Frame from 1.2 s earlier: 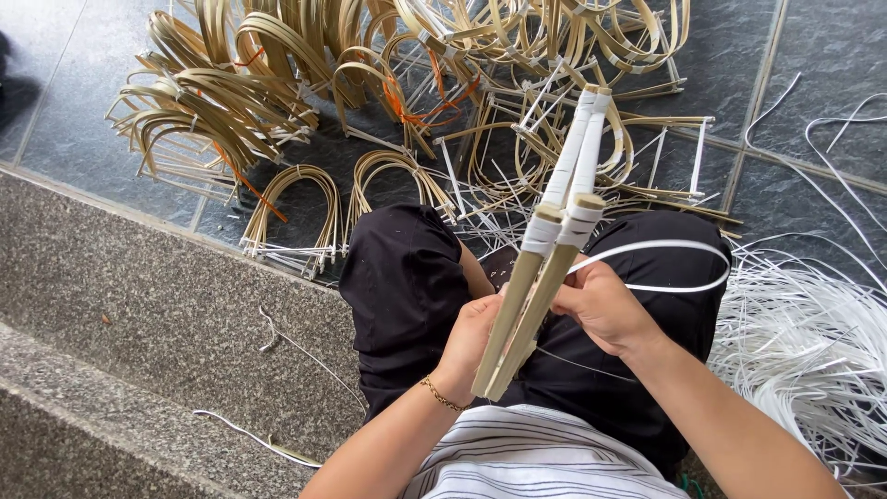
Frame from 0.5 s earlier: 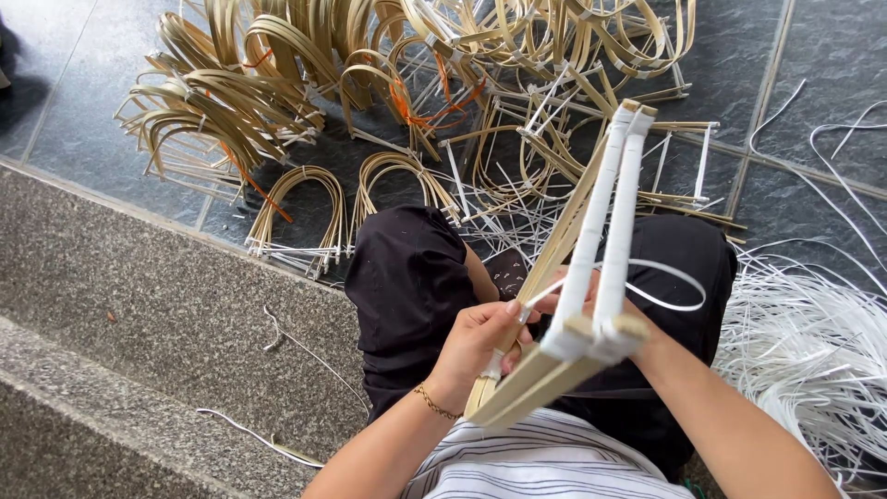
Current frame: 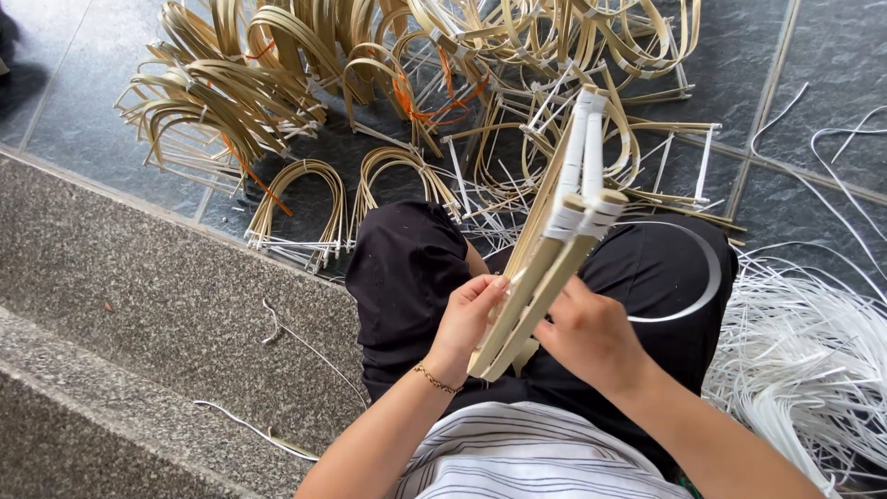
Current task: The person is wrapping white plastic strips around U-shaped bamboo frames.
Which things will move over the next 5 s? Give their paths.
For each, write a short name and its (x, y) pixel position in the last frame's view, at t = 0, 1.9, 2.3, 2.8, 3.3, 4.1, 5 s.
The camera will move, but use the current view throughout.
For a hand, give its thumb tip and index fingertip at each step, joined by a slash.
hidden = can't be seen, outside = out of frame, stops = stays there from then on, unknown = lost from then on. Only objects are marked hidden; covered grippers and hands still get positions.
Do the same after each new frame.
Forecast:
U-shaped bamboo frame with white-wrapped crossbars: (552, 243) (443, 197) (546, 245) (591, 261) (603, 263) (504, 238) (344, 176)
white plastic strip: (712, 270) (593, 357) (582, 385) (538, 322) (541, 316) (572, 397) (623, 291)
green-handled scissors: hidden (677, 463) (697, 413) (640, 409) (634, 407) hidden hidden
left hand: (500, 281)/(513, 292) (511, 286)/(531, 266) (517, 299)/(532, 282) (520, 301)/(536, 273) (527, 302)/(546, 273) (561, 321)/(562, 272) (436, 242)/(427, 217)
right hand: (528, 313)/(531, 290) (678, 469)/(681, 443) (716, 446)/(677, 409) (640, 428)/(613, 413) (643, 429)/(611, 412) (715, 458)/(736, 447) (793, 327)/(788, 363)

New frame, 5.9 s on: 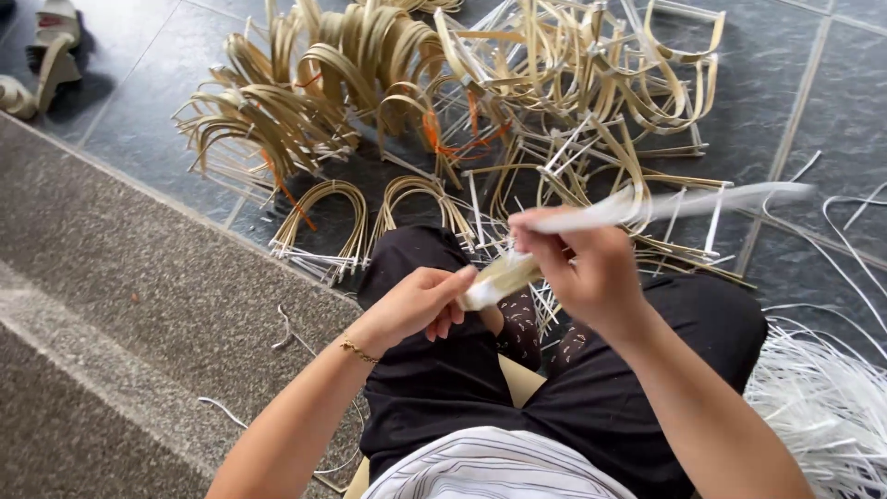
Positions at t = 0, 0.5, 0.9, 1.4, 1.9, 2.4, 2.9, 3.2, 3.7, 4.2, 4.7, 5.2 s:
U-shaped bamboo frame with white-wrapped crossbars: (502, 279) (522, 307) (543, 307) (546, 320) (525, 311) (537, 312) (550, 322) (534, 321) (536, 313) (536, 320) (547, 328) (540, 313)
white plastic strip: (651, 207) (517, 190) (650, 269) (619, 316) (591, 402) (639, 304) (513, 270) (501, 271) (527, 315) (548, 384) (480, 175) (530, 294)
left hand: (465, 283)/(467, 310) (505, 314)/(508, 283) (514, 302)/(519, 311) (522, 308)/(513, 329) (516, 332)/(520, 296) (507, 321)/(527, 297) (518, 332)/(528, 302) (516, 329)/(525, 310) (517, 324)/(528, 307) (517, 332)/(521, 316) (520, 346)/(531, 309) (517, 321)/(522, 305)
right hand: (528, 235)/(525, 220) (533, 257)/(525, 259) (585, 326)/(597, 307) (539, 356)/(549, 348) (523, 336)/(523, 335) (546, 328)/(554, 318) (512, 302)/(525, 313) (541, 294)/(547, 295) (514, 349)/(512, 349) (546, 342)/(546, 343) (516, 277)/(526, 303) (521, 348)/(521, 345)

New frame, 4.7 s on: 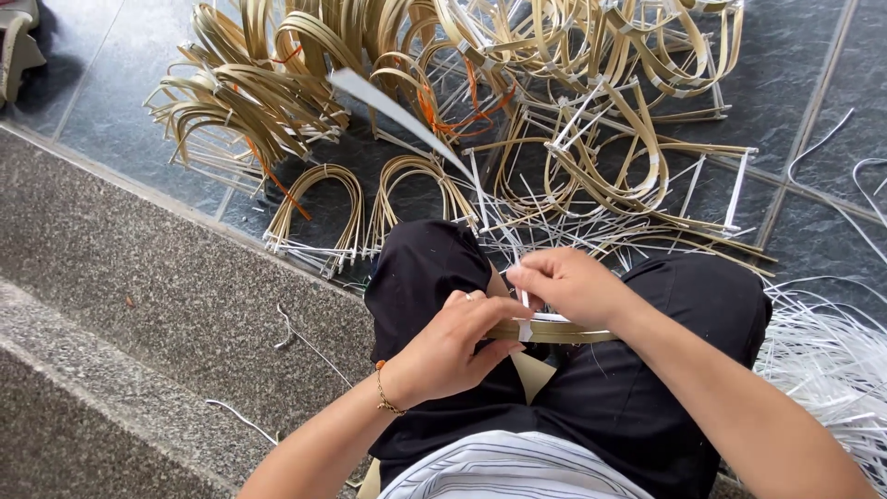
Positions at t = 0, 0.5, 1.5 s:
U-shaped bamboo frame with white-wrapped crossbars: (545, 331) (536, 315) (540, 318)
white plastic strip: (464, 169) (525, 296) (505, 360)
left hand: (518, 352)/(526, 312) (513, 325)/(517, 307) (512, 331)/(515, 311)
right hand: (511, 275)/(523, 300) (520, 353)/(518, 352) (521, 369)/(518, 370)

